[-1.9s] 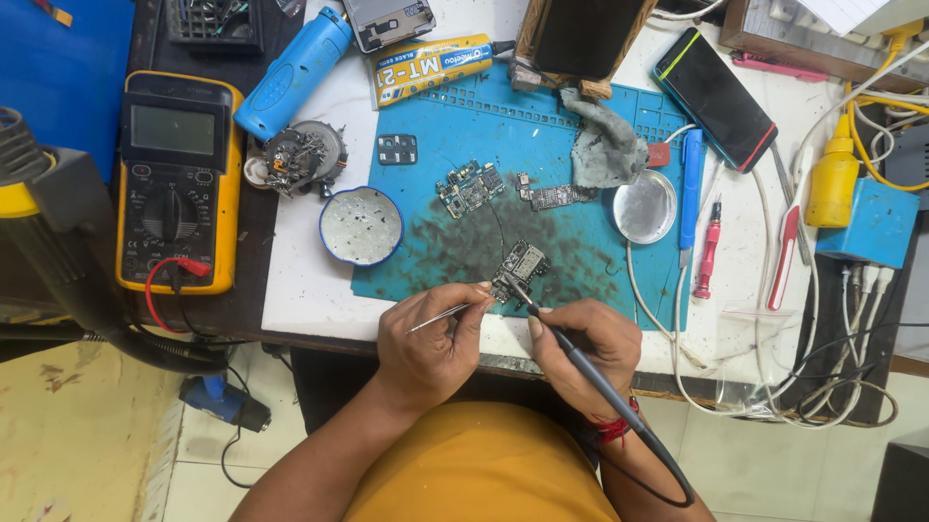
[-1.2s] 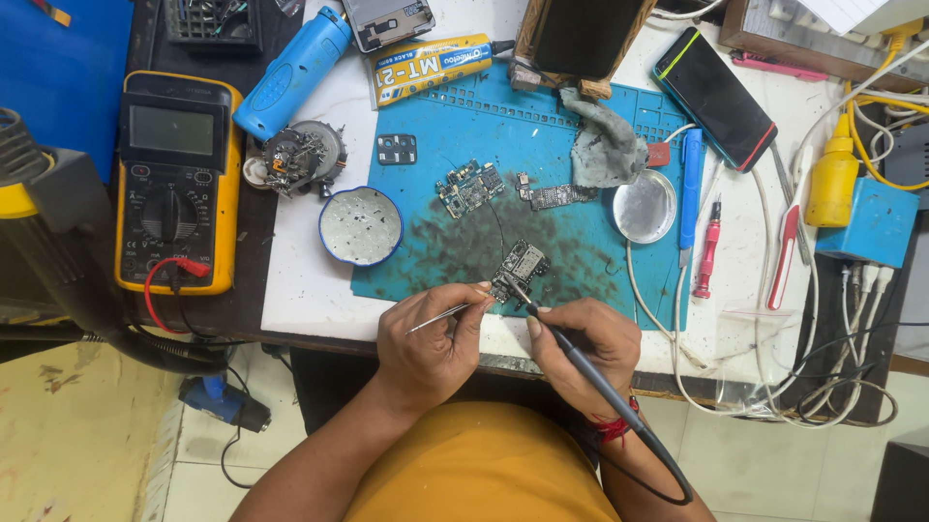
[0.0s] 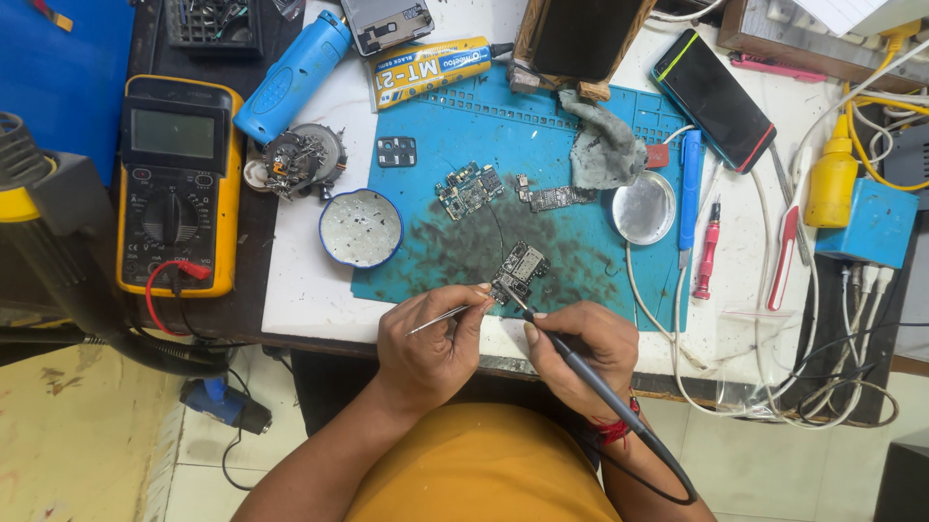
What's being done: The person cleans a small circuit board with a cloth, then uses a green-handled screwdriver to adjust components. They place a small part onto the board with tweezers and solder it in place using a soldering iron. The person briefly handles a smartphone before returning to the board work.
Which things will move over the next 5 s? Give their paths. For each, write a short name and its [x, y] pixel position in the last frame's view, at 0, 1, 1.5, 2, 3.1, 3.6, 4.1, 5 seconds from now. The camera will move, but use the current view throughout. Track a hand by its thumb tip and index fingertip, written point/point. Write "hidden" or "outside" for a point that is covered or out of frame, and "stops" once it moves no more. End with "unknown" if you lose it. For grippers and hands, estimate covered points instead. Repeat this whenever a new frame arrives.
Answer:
soldering iron: [586, 373] [574, 370] [567, 341] [587, 371] [582, 377] stops
metal tweezers: [441, 316] [424, 302] [425, 306] [417, 269] [430, 286] stops
small circuit board with silver shield: [518, 270] [518, 270] [498, 261] stops
left hand: [486, 300]/[477, 294] [472, 287]/[458, 283] [475, 295]/[461, 289] [469, 275]/[461, 266] [480, 284]/[468, 279] stops
right hand: [534, 325]/[542, 316] [536, 308]/[545, 288] [531, 287]/[551, 249] [543, 322]/[556, 316] [532, 326]/[546, 323] stops

